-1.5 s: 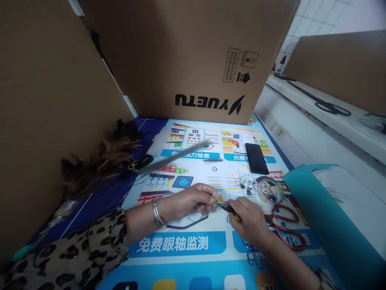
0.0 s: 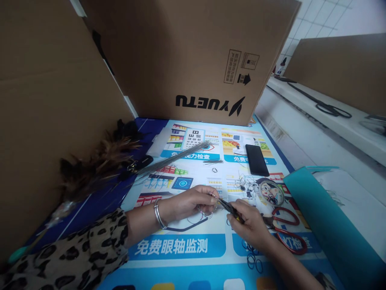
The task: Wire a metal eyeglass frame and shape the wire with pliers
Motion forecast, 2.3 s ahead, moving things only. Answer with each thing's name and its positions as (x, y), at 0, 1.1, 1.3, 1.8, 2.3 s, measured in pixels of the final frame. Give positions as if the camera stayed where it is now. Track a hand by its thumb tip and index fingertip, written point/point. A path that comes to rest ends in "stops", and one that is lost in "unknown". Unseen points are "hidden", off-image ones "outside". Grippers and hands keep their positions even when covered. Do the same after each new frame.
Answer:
right hand: (231, 216)/(232, 217) (231, 215)/(226, 207) stops

